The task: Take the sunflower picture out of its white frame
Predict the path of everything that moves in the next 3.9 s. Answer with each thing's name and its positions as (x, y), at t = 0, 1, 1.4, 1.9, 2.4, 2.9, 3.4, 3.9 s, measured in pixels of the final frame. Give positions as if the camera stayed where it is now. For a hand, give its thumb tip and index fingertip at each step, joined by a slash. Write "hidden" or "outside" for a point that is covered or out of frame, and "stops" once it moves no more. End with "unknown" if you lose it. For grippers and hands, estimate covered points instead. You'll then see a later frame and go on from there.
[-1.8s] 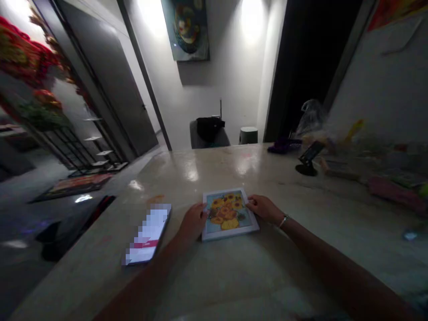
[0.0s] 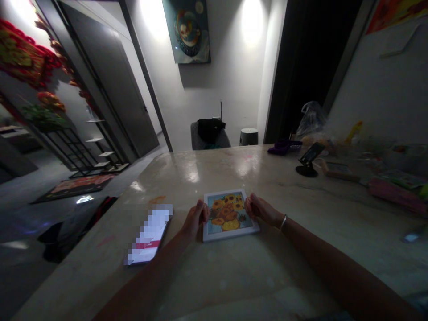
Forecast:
white picture frame: (229, 214) (228, 214) (229, 214) (233, 199) (218, 205) (223, 214) (231, 214) (234, 214)
sunflower picture: (228, 212) (228, 212) (228, 212) (232, 198) hidden hidden hidden hidden
brown backing board with stand: hidden hidden hidden hidden (225, 204) (223, 210) (231, 210) (234, 210)
right hand: (252, 194)/(252, 212) (247, 196)/(254, 209) (248, 196)/(252, 208) (256, 187)/(248, 186) (240, 218)/(228, 211) (238, 221)/(231, 205) (237, 221)/(229, 204) (244, 211)/(234, 197)

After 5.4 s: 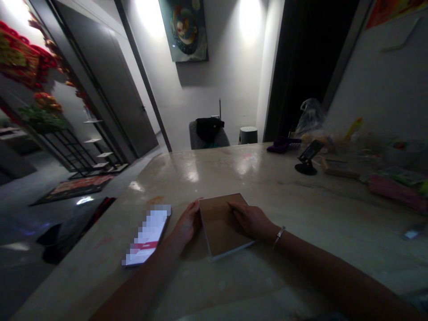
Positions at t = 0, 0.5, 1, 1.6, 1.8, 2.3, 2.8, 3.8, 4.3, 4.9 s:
white picture frame: (227, 225) (228, 222) (228, 219) (233, 216) (231, 221) (227, 210) (222, 207) stops
sunflower picture: hidden hidden hidden hidden (226, 231) (227, 208) (222, 205) stops
brown backing board with stand: (227, 222) (228, 220) (228, 216) (232, 212) (233, 207) (268, 183) (264, 185) (257, 184) stops
right hand: (235, 214)/(227, 205) (235, 212)/(226, 204) (237, 212)/(227, 202) (240, 206)/(232, 197) (240, 202)/(233, 194) (267, 183)/(261, 182) (260, 194)/(256, 186) (258, 195)/(254, 193) (263, 193)/(262, 190) (236, 218)/(235, 203)

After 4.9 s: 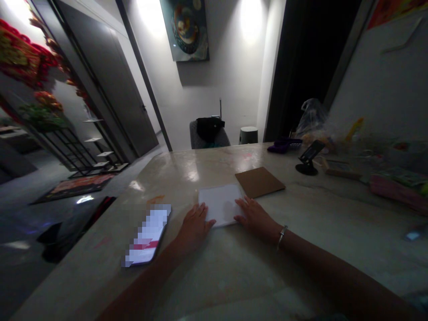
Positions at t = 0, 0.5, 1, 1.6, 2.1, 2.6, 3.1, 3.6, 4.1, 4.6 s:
sunflower picture: (221, 204) (222, 202) (230, 188) (243, 191) (224, 202) (221, 201) (218, 203) (219, 206) stops
left hand: (213, 221)/(209, 209) (216, 221)/(211, 208) (210, 216)/(208, 205) (212, 218)/(211, 207) (211, 209)/(212, 207) (205, 204)/(209, 202) (198, 203)/(198, 197) (203, 210)/(203, 203) (205, 214)/(203, 205) (205, 214)/(205, 204)
right hand: (236, 218)/(235, 203) (234, 218)/(233, 202) (252, 190)/(244, 196) (241, 200)/(239, 198) (227, 221)/(224, 222) (244, 195)/(234, 195) (240, 204)/(236, 195) (239, 207)/(236, 200) (241, 208)/(237, 201) (247, 199)/(245, 194)

